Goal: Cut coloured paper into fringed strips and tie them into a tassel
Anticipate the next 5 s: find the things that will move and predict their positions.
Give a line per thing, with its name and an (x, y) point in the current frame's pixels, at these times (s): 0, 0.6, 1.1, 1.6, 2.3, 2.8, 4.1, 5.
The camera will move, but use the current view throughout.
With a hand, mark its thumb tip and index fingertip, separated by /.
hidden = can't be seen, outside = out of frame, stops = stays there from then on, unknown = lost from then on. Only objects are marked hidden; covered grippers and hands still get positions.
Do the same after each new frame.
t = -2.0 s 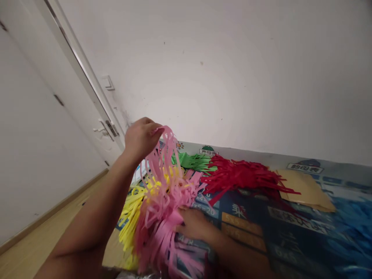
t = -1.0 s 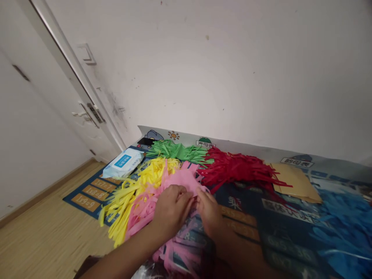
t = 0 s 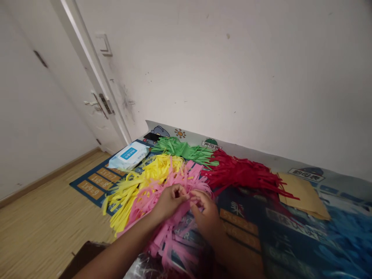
pink fringed paper sheet: (185, 201) (185, 208) (185, 213) (186, 217) (184, 217) (165, 182) (238, 226) (236, 231)
white string: hidden hidden hidden hidden hidden hidden outside (359, 273)
left hand: (189, 194)/(184, 197) (192, 200)/(183, 201) (191, 203)/(183, 205) (192, 206)/(180, 206) (192, 205)/(187, 207) (147, 163)/(148, 159) (235, 238)/(235, 242) (220, 238)/(225, 243)
right hand: (193, 204)/(190, 193) (191, 202)/(191, 201) (192, 202)/(194, 209) (193, 203)/(193, 200) (191, 206)/(193, 205) (190, 190)/(189, 183) outside (296, 259)/(296, 248)

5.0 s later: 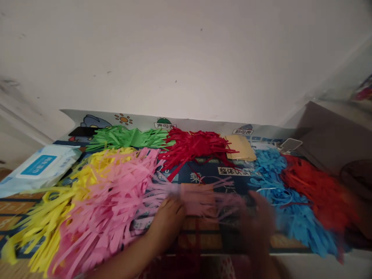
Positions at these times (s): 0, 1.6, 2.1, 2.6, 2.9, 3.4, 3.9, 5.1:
pink fringed paper sheet: (195, 199) (193, 190) (191, 193) (192, 191) (187, 193) (191, 191) (190, 191) (186, 195)
right hand: (234, 200)/(235, 191) (197, 201)/(191, 199) (205, 201)/(196, 196) (204, 189)/(200, 189) (193, 199)/(187, 196) (210, 196)/(204, 191) (203, 200)/(199, 196) (197, 195)/(197, 198)

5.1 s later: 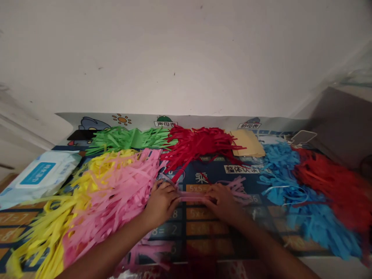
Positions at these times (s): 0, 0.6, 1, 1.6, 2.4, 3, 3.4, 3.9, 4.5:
pink fringed paper sheet: (192, 198) (192, 196) (193, 196) (194, 195) (196, 193) (194, 196) (194, 196) (197, 193) (208, 217)
left hand: (181, 197)/(181, 200) (182, 191)/(177, 195) (186, 199)/(185, 199) (183, 198)/(185, 199) (189, 198)/(188, 201) (188, 198)/(190, 199) (186, 195)/(184, 198) (194, 196)/(192, 200) (195, 207)/(199, 206)

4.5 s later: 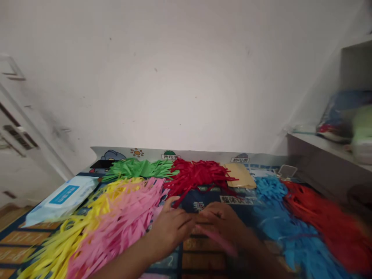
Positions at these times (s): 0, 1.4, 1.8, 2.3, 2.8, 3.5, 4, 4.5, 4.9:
pink fringed paper sheet: (203, 229) hidden (191, 241) (195, 248) (194, 247) (198, 256) (199, 255) (200, 268) (201, 266)
right hand: (201, 210)/(201, 219) (243, 189)/(245, 189) (245, 191)/(246, 189) (248, 192)/(249, 191) (231, 202)/(229, 203) (207, 225)/(210, 237) unknown

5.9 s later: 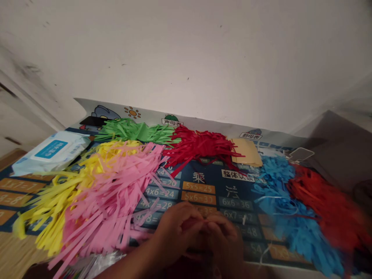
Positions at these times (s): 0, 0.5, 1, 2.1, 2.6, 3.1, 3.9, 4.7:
pink fringed paper sheet: (196, 244) (197, 246) (198, 250) (193, 258) (196, 253) (198, 226) (185, 233) (179, 235)
white string: (271, 198) (271, 198) (271, 198) (271, 198) (271, 198) (278, 196) (200, 205) (233, 243)
left hand: (200, 222)/(203, 224) (201, 222)/(205, 226) (200, 224)/(206, 230) (202, 227)/(203, 219) (202, 222)/(203, 228) (205, 216)/(199, 220) (190, 208)/(190, 199) (188, 218)/(187, 212)
right hand: (207, 223)/(205, 227) (206, 222)/(205, 226) (205, 227)/(204, 228) (206, 220)/(207, 229) (206, 223)/(205, 230) (281, 201)/(274, 199) (206, 207)/(204, 211) (190, 213)/(186, 216)

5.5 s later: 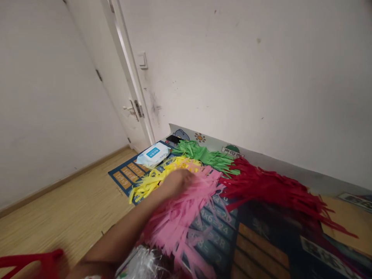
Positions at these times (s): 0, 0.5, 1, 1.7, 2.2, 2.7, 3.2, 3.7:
pile of pink fringed paper: (183, 209) (179, 207) (176, 206) (181, 202) stops
yellow fringed paper: (160, 177) (167, 176) (168, 178) (173, 178) (173, 167) (172, 172) (173, 170) (168, 168)
left hand: (194, 172)/(190, 184) (176, 177)/(177, 187) (171, 171)/(170, 168) (173, 168)/(171, 168) (174, 177)/(171, 176) (177, 169)/(177, 168) (171, 176)/(171, 176) (165, 164)/(165, 166)

